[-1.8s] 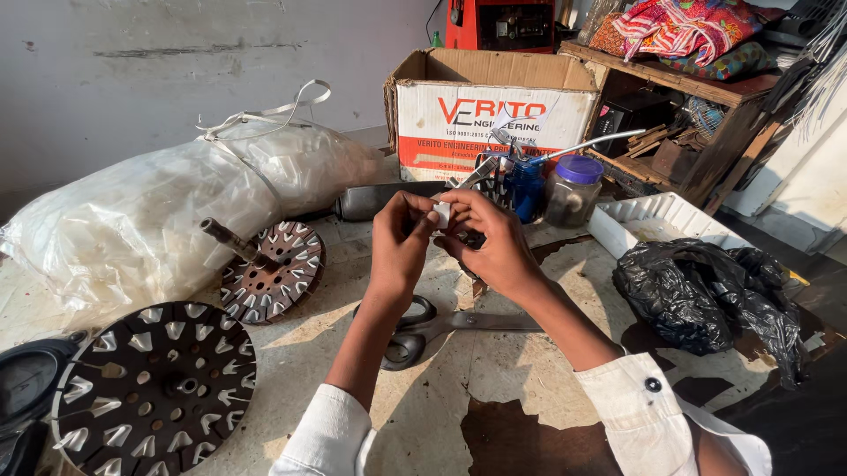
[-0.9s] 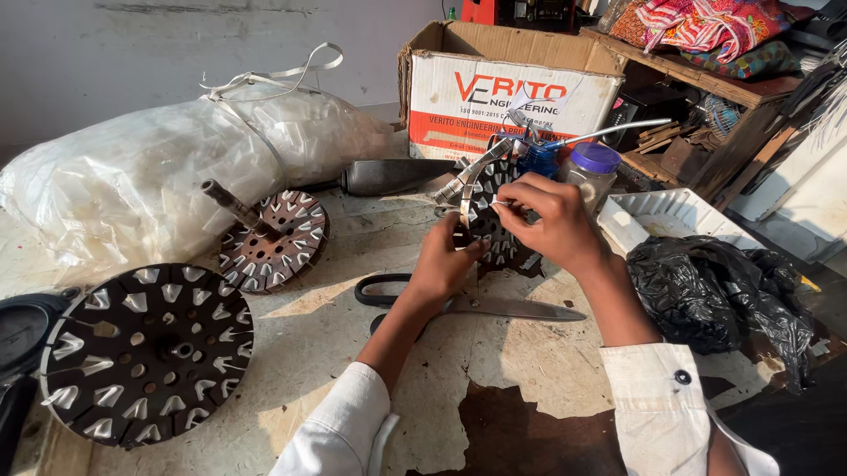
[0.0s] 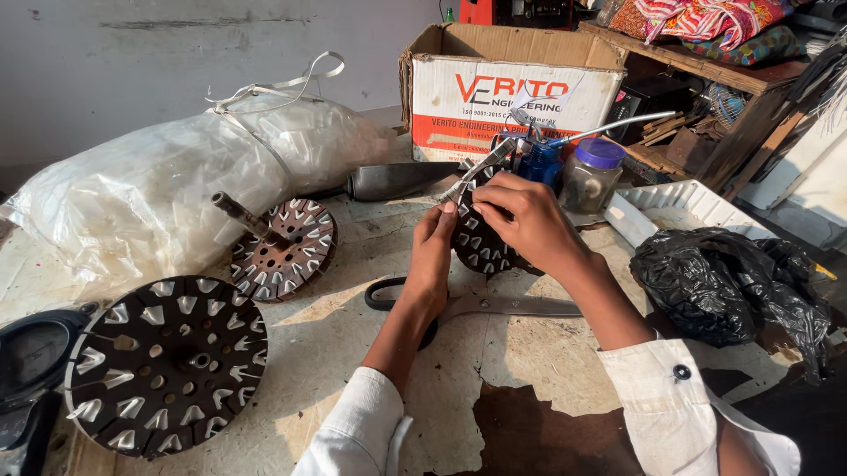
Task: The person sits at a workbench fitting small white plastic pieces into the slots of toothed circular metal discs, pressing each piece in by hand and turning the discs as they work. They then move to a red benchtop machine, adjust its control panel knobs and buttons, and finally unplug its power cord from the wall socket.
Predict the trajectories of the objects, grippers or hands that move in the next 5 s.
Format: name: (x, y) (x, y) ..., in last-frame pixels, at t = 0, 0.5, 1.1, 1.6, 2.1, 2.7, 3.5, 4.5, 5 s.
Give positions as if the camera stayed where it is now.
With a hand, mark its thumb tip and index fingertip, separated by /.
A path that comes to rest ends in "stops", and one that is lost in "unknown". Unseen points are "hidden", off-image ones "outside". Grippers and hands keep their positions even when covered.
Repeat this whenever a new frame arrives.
left hand: (450, 206)/(465, 206) (450, 206)/(466, 204) (449, 205)/(465, 204) (450, 203)/(469, 202) (458, 201)/(468, 213) (470, 212)/(453, 223) (440, 210)/(450, 214) (451, 214)/(460, 217) (459, 225)/(468, 218)
right hand: (477, 209)/(476, 198) (477, 207)/(480, 201) (476, 208)/(480, 198) (474, 206)/(477, 203) (479, 212)/(484, 189) (465, 238)/(486, 156) (477, 218)/(487, 161) (482, 213)/(485, 164) (494, 212)/(485, 170)

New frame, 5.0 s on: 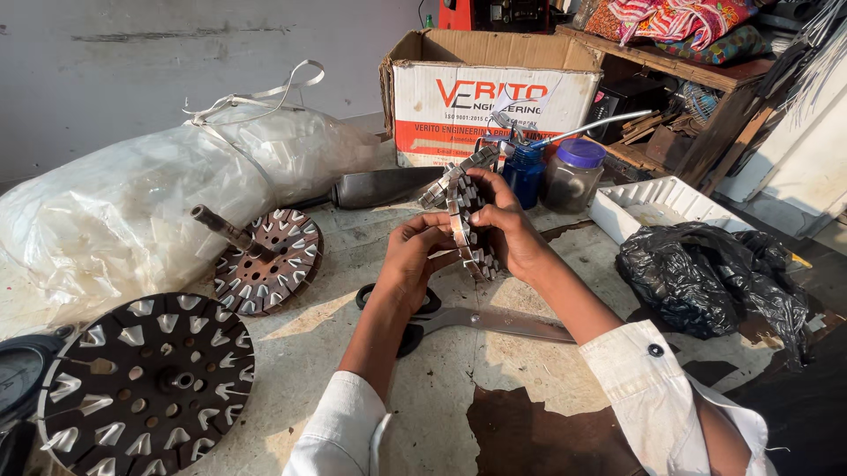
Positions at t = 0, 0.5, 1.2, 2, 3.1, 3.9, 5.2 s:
toothed metal stator disc with white inserts: (474, 225) (476, 222) (479, 223) (479, 217) (492, 205) (492, 205) hidden
left hand: (446, 230)/(454, 222) (477, 235)/(457, 212) (455, 218)/(449, 201) (448, 199)/(449, 192) (453, 153)/(454, 159) (652, 39)/(661, 38) (717, 9)/(721, 11)
right hand: (480, 215)/(469, 174) (481, 221)/(475, 173) (483, 191)/(486, 176) (485, 180)/(484, 171) (556, 186)/(545, 181) (809, 49)/(784, 54) outside/(789, 2)

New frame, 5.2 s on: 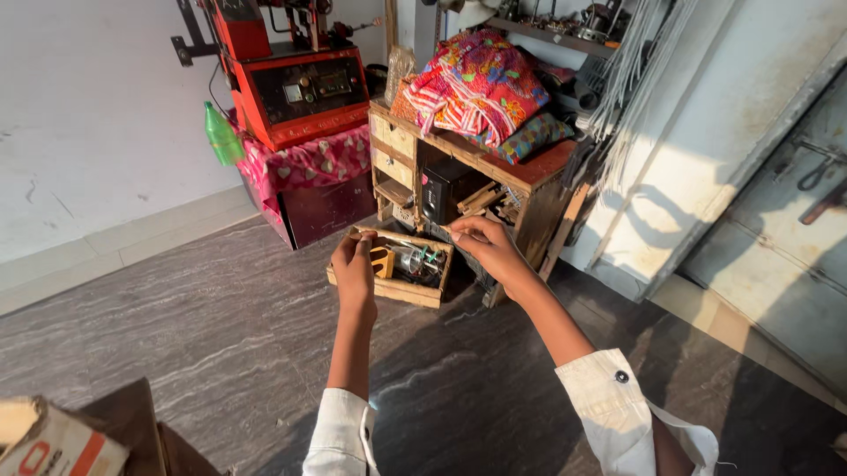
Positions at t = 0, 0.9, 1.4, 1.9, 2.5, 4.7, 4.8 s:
blue spool of copper wire: hidden outside outside outside outside outside (326, 9)
left hand: (364, 239)/(376, 235) (315, 66)/(318, 67) (250, 51)/(253, 52) outside outside outside outside
right hand: (454, 235)/(451, 229) (360, 55)/(359, 55) (294, 33)/(294, 32) (238, 0)/outside outside outside outside

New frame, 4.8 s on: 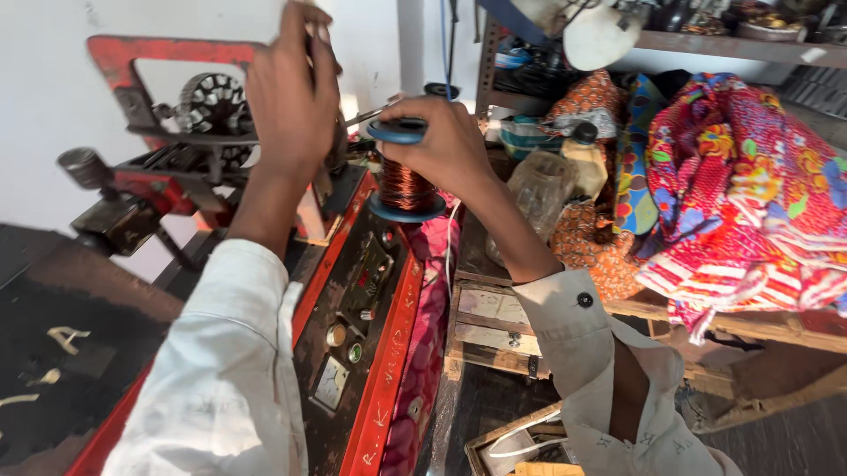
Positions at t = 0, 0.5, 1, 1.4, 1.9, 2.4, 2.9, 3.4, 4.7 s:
blue spool of copper wire: (406, 175) (565, 119) (551, 147) (552, 150) (558, 146) (558, 146) (558, 146) hidden hidden
left hand: (319, 37)/(324, 28) (467, 205)/(456, 189) (482, 212)/(473, 197) (450, 210)/(444, 198) (357, 274)/(350, 253) (338, 369)/(318, 329) (342, 334)/(316, 315) (350, 342)/(319, 320) (348, 343)/(329, 328)
right hand: (382, 147)/(383, 117) (562, 92)/(595, 51) (543, 129)/(559, 98) (531, 145)/(558, 97) (422, 222)/(413, 183) (410, 333)/(392, 301) (353, 315)/(342, 284) (362, 315)/(354, 293) (358, 308)/(350, 294)

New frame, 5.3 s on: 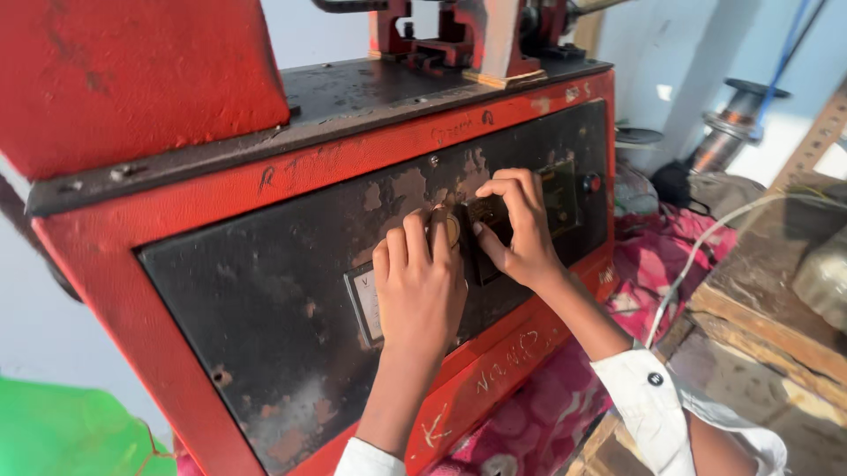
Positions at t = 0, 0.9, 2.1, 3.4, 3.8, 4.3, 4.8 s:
left hand: (444, 257)/(435, 206) (441, 263)/(436, 220) (437, 239)/(428, 219) (437, 244)/(432, 222) (434, 241)/(432, 220) (445, 236)/(439, 223) (444, 233)/(426, 208)
right hand: (478, 220)/(485, 191) (474, 264)/(487, 194) (452, 223)/(489, 199) (458, 231)/(493, 206) (454, 224)/(493, 202) (463, 227)/(496, 202) (464, 218)/(491, 200)

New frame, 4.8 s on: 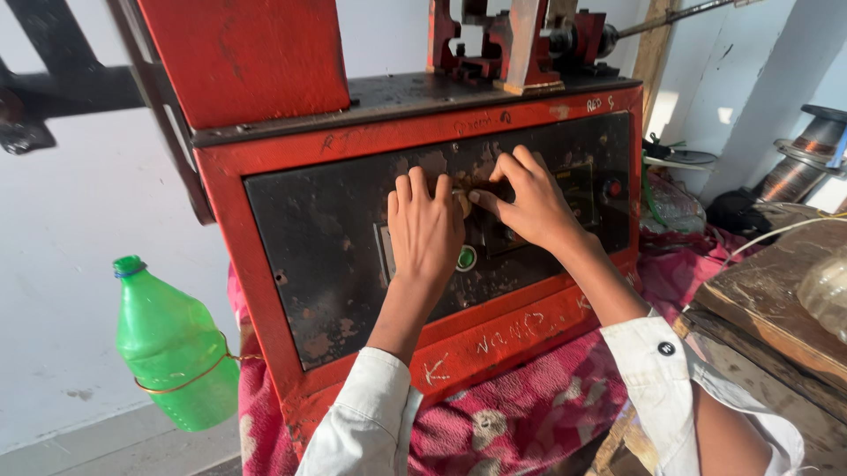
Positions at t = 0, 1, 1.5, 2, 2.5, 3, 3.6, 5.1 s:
left hand: (454, 202)/(442, 181) (425, 155)/(384, 108) (418, 148)/(381, 106) (418, 153)/(383, 103) (416, 152)/(380, 107) (414, 156)/(381, 110) (422, 75)/(386, 45) (540, 169)/(404, 60)
right hand: (475, 195)/(499, 183) (464, 177)/(473, 129) (441, 171)/(464, 101) (437, 169)/(472, 95) (443, 151)/(468, 90) (443, 152)/(469, 92) (466, 115)/(503, 60) (536, 204)/(587, 57)

